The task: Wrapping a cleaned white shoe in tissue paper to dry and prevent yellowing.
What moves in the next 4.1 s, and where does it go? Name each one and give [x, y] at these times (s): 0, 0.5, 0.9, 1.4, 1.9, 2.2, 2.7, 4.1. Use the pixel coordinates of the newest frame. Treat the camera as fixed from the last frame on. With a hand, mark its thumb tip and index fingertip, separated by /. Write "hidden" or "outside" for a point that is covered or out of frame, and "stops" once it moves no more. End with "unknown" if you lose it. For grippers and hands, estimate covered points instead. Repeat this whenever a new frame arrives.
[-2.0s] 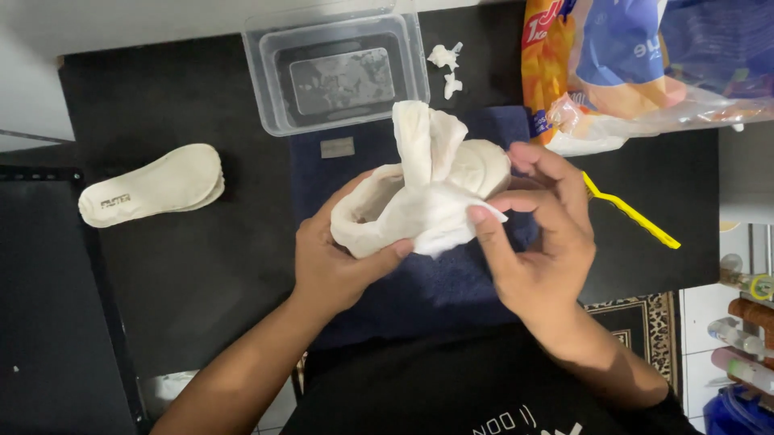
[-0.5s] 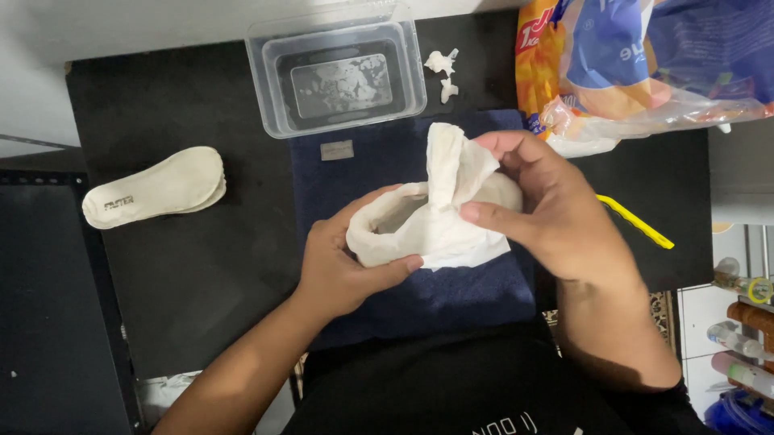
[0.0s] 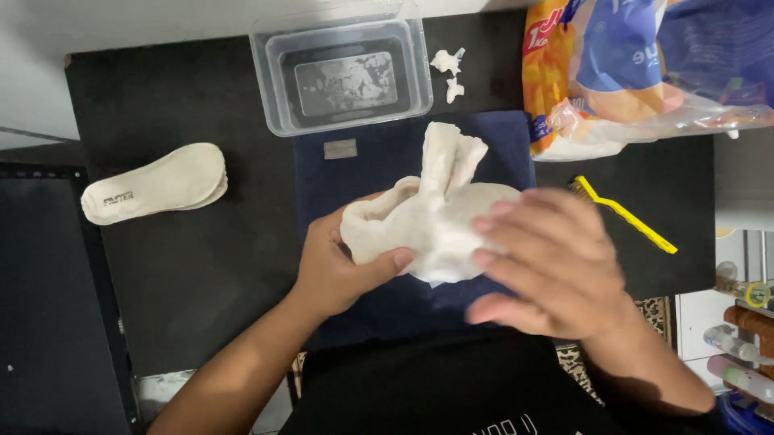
white shoe wrapped in tissue paper: [433, 225] [427, 238] [429, 239] [428, 239] [424, 232] [441, 241] [431, 209] [444, 193]
left hand: [409, 254]/[406, 196] [403, 268]/[411, 204] [394, 260]/[407, 227] [386, 250]/[400, 233] [387, 244]/[393, 239] [395, 251]/[397, 249] [404, 255]/[367, 174] [453, 266]/[362, 146]
right hand: [467, 307]/[481, 251] [475, 271]/[465, 250] [486, 285]/[484, 259] [489, 276]/[496, 269] [483, 250]/[459, 241] [485, 268]/[524, 245] [483, 226]/[495, 199] [489, 221]/[513, 177]

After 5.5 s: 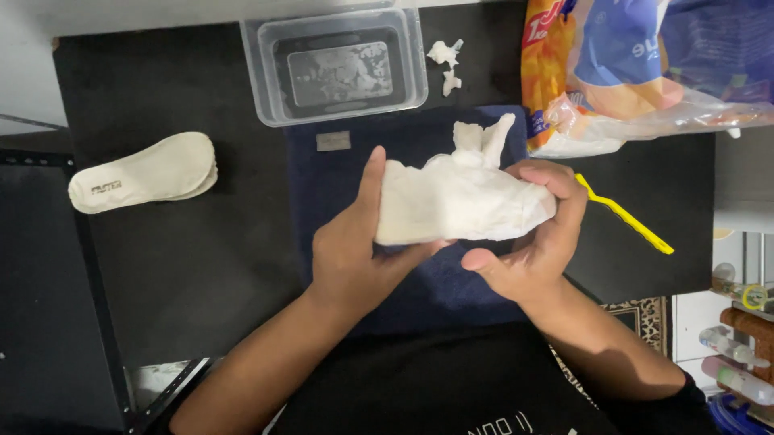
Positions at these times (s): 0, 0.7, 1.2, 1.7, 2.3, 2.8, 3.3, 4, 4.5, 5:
white shoe wrapped in tissue paper: [460, 201] [461, 201] [458, 198] [458, 196] [448, 188] [451, 189] [457, 190] [461, 196] [457, 211] [469, 213]
left hand: [446, 243]/[377, 157] [456, 247]/[381, 163] [450, 235]/[376, 164] [447, 237]/[377, 162] [437, 227]/[366, 157] [439, 229]/[372, 158] [441, 232]/[374, 160] [444, 255]/[366, 159] [439, 260]/[429, 187] [453, 271]/[433, 191]
right hand: [471, 262]/[527, 177] [452, 241]/[534, 177] [465, 235]/[521, 174] [486, 243]/[516, 174] [491, 210]/[512, 169] [475, 215]/[511, 171] [515, 213]/[518, 169] [521, 210]/[535, 149] [515, 232]/[543, 154] [524, 212]/[547, 146]

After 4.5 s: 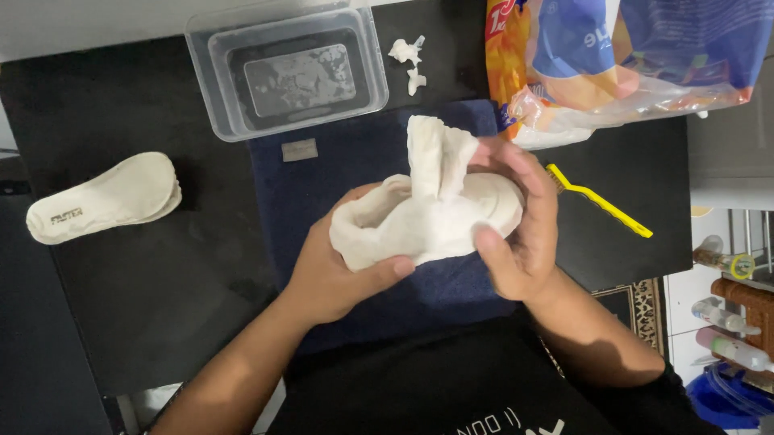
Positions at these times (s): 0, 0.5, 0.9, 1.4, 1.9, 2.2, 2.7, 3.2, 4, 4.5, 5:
white shoe wrapped in tissue paper: [426, 215] [439, 215] [431, 214] [432, 221] [435, 226] [436, 227] [438, 225] [437, 222] [431, 221] [421, 208] [423, 208]
left hand: [411, 266]/[398, 192] [428, 276]/[402, 195] [414, 264]/[393, 190] [418, 274]/[399, 196] [421, 278]/[404, 198] [425, 283]/[408, 201] [424, 278]/[407, 200] [423, 277]/[400, 198] [424, 274]/[391, 191] [433, 270]/[374, 220] [427, 256]/[385, 183]
right hand: [484, 233]/[505, 151] [493, 211]/[512, 141] [464, 256]/[478, 207] [456, 266]/[464, 213] [470, 292]/[465, 225] [465, 299]/[461, 232] [508, 290]/[485, 231] [525, 230]/[524, 158] [473, 216]/[481, 164] [442, 246]/[474, 164] [445, 233]/[470, 176]

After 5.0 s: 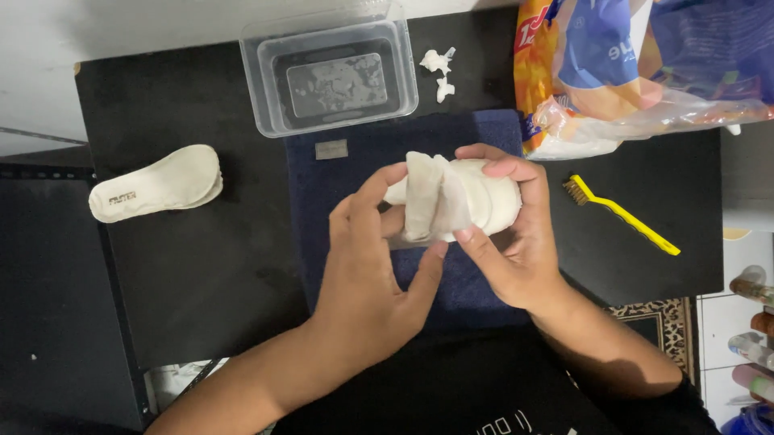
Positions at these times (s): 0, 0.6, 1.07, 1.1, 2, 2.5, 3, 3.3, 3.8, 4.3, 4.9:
left hand: [441, 250]/[406, 178] [439, 237]/[406, 174] [438, 234]/[412, 176] [437, 234]/[412, 175] [436, 261]/[426, 170] [444, 243]/[422, 166] [445, 236]/[430, 174] [444, 237]/[432, 176] [453, 238]/[434, 178] [458, 238]/[429, 166] [459, 233]/[437, 150]
right hand: [460, 228]/[487, 175] [476, 223]/[478, 168] [457, 215]/[474, 177] [460, 215]/[473, 175] [442, 235]/[476, 168] [453, 242]/[474, 171] [465, 217]/[483, 172] [460, 223]/[486, 174] [463, 225]/[491, 171] [470, 237]/[488, 161] [474, 221]/[488, 158]

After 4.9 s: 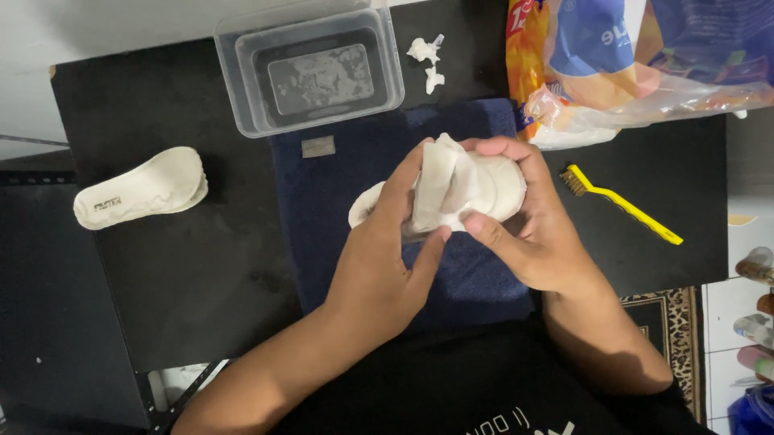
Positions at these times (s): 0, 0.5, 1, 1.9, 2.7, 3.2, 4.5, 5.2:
white shoe wrapped in tissue paper: [441, 193] [447, 192] [442, 196] [438, 189] [435, 188] [426, 186] [427, 192] [417, 201]
left hand: [450, 232]/[425, 147] [451, 231]/[431, 152] [430, 222]/[424, 138] [424, 246]/[377, 133] [424, 241]/[371, 133] [412, 239]/[362, 128] [397, 256]/[349, 182] [412, 238]/[410, 217]
right hand: [466, 220]/[479, 153] [469, 207]/[485, 155] [458, 239]/[478, 156] [456, 222]/[494, 133] [443, 221]/[499, 127] [468, 217]/[505, 116] [440, 229]/[486, 128] [424, 246]/[464, 143]

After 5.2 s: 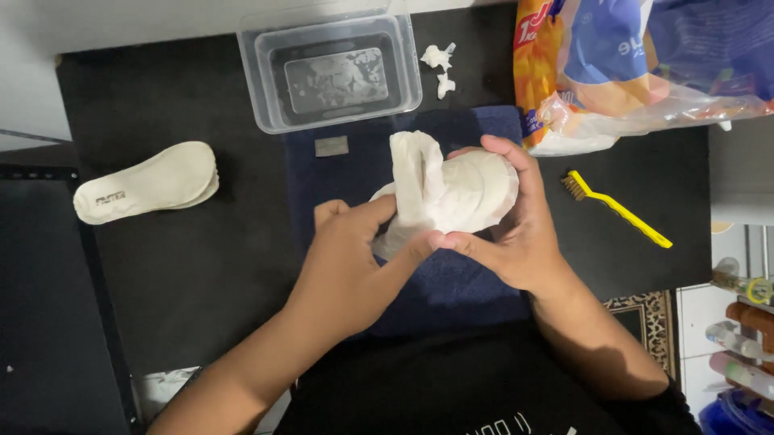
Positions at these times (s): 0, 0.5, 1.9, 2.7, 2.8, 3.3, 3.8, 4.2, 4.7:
white shoe wrapped in tissue paper: [438, 198] [446, 197] [450, 199] [451, 201] [451, 200] [453, 202] [463, 190] [448, 187] [441, 189]
left hand: [436, 233]/[427, 215] [443, 232]/[441, 227] [445, 236]/[440, 247] [445, 254]/[425, 226] [444, 257]/[427, 222] [459, 257]/[419, 232] [438, 279]/[411, 165] [426, 254]/[387, 150] [430, 244]/[375, 144]
right hand: [444, 242]/[485, 143] [444, 233]/[490, 145] [458, 225]/[491, 139] [472, 214]/[486, 142] [472, 213]/[485, 142] [471, 216]/[486, 144] [511, 188]/[505, 135] [476, 218]/[506, 132] [441, 225]/[505, 139]

